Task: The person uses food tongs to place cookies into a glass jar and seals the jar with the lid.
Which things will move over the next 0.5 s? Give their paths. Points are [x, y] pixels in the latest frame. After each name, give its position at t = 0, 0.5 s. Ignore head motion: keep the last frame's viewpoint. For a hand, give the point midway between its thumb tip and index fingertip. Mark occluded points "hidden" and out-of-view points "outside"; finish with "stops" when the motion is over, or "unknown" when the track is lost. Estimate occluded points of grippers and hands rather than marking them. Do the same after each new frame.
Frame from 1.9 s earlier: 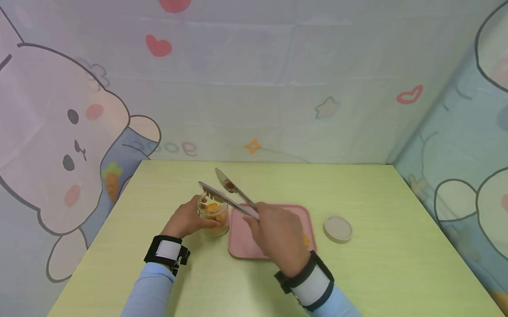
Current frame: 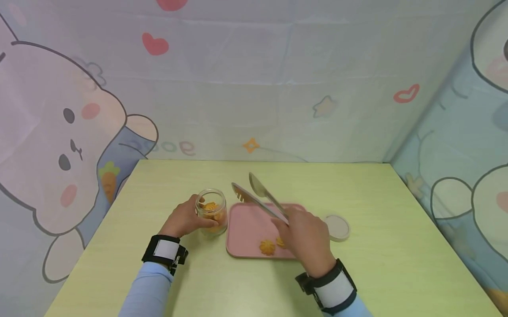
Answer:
metal food tongs: [264, 200] [270, 212]
right hand: [280, 213] [289, 228]

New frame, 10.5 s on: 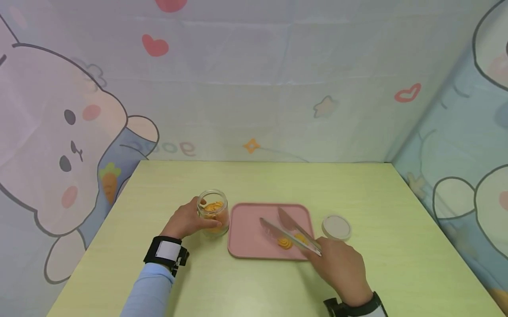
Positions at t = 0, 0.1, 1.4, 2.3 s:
metal food tongs: [295, 234] [297, 235] [295, 237] [285, 230]
swirled golden cookie: [285, 241] [285, 241] [284, 231] [274, 224]
right hand: [311, 245] [313, 247] [309, 248] [300, 241]

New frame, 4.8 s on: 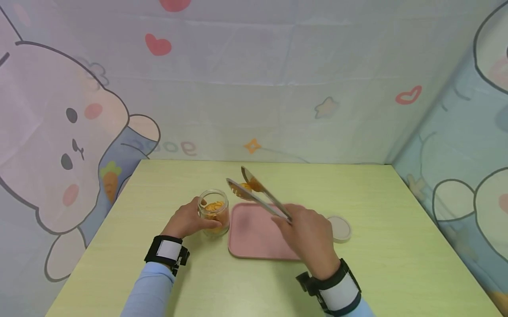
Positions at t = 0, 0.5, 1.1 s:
metal food tongs: [263, 196] [247, 192] [229, 196]
swirled golden cookie: [247, 188] [231, 185] [215, 189]
right hand: [280, 210] [269, 209] [253, 210]

